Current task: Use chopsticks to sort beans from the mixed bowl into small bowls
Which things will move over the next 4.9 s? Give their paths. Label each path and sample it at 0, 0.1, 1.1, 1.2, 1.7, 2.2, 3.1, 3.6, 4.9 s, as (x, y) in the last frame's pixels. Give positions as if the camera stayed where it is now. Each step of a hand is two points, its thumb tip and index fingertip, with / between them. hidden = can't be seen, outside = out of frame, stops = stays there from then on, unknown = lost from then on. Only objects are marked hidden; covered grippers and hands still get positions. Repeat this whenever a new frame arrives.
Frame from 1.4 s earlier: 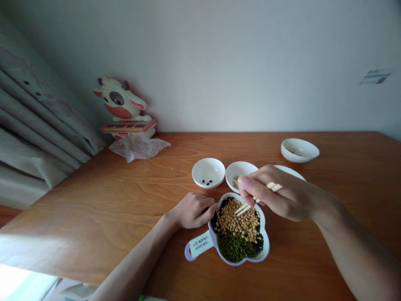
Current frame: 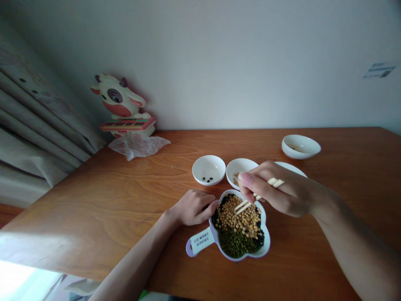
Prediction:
pair of light wooden chopsticks: (258, 196) (258, 197) (260, 201) (261, 200) (277, 187) (275, 193) (263, 198) stops
right hand: (238, 181)/(255, 206) (238, 181)/(255, 206) (240, 187)/(259, 212) (242, 186)/(258, 210) (257, 169)/(276, 197) (252, 174)/(273, 202) (244, 179)/(259, 207) (242, 185)/(261, 209) (241, 183)/(260, 207)

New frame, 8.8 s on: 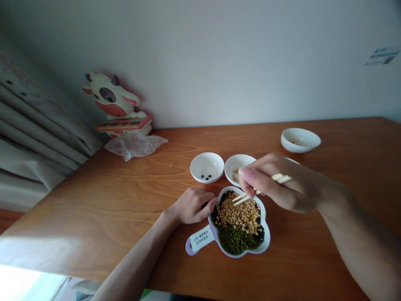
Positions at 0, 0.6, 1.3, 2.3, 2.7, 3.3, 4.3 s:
pair of light wooden chopsticks: (259, 191) (267, 202) (259, 202) (293, 167) (296, 155) (253, 197) (249, 205)
right hand: (240, 178)/(259, 200) (244, 188)/(266, 211) (239, 191)/(257, 212) (294, 135)/(288, 175) (290, 128)/(285, 162) (232, 187)/(253, 205) (228, 195)/(248, 214)

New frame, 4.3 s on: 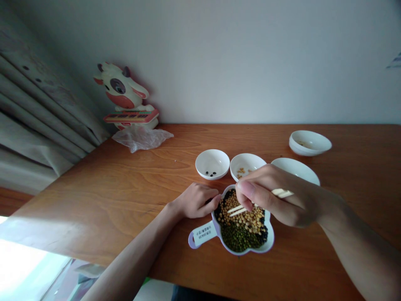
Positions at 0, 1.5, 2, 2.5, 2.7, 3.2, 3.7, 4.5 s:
pair of light wooden chopsticks: (258, 203) (257, 203) (263, 201) (311, 157) (311, 157) (264, 196) (262, 196) (263, 192)
right hand: (237, 191)/(255, 212) (239, 190)/(255, 213) (244, 187)/(261, 210) (312, 128)/(301, 163) (309, 129)/(298, 164) (242, 184)/(261, 205) (242, 185)/(260, 205) (246, 177)/(262, 202)

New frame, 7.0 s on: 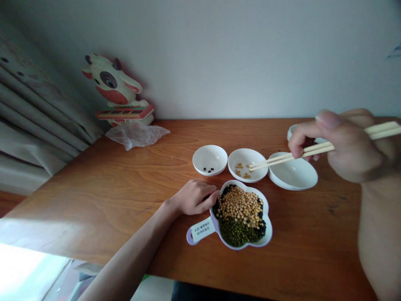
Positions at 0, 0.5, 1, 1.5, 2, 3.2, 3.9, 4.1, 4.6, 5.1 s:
pair of light wooden chopsticks: (315, 149) (287, 163) (281, 165) (268, 175) (267, 174) (261, 179) (260, 180) (259, 181) (259, 181) (256, 174)
right hand: (322, 115)/(301, 157) (315, 122)/(298, 167) (266, 153)/(270, 177) (255, 166)/(264, 186) (251, 163)/(264, 187) (242, 169)/(262, 189) (237, 173)/(257, 190) (236, 173)/(258, 191) (235, 174)/(258, 192) (236, 155)/(253, 183)

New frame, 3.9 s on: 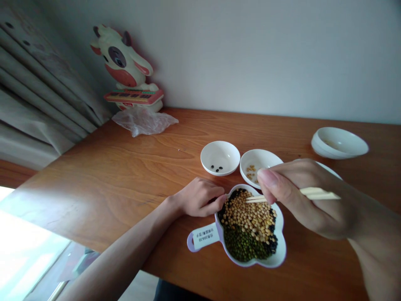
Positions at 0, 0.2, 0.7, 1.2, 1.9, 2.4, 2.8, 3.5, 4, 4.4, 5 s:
pair of light wooden chopsticks: (287, 196) (286, 197) (286, 199) (283, 189) (301, 190) (293, 195) (289, 195) (292, 194) (293, 193) (289, 194) (297, 195)
right hand: (256, 183)/(279, 207) (255, 183)/(280, 208) (255, 185)/(281, 210) (260, 161)/(274, 196) (285, 163)/(288, 199) (273, 178)/(281, 204) (274, 177)/(280, 206) (276, 180)/(285, 204) (275, 178)/(285, 202) (267, 183)/(280, 202) (277, 187)/(291, 206)

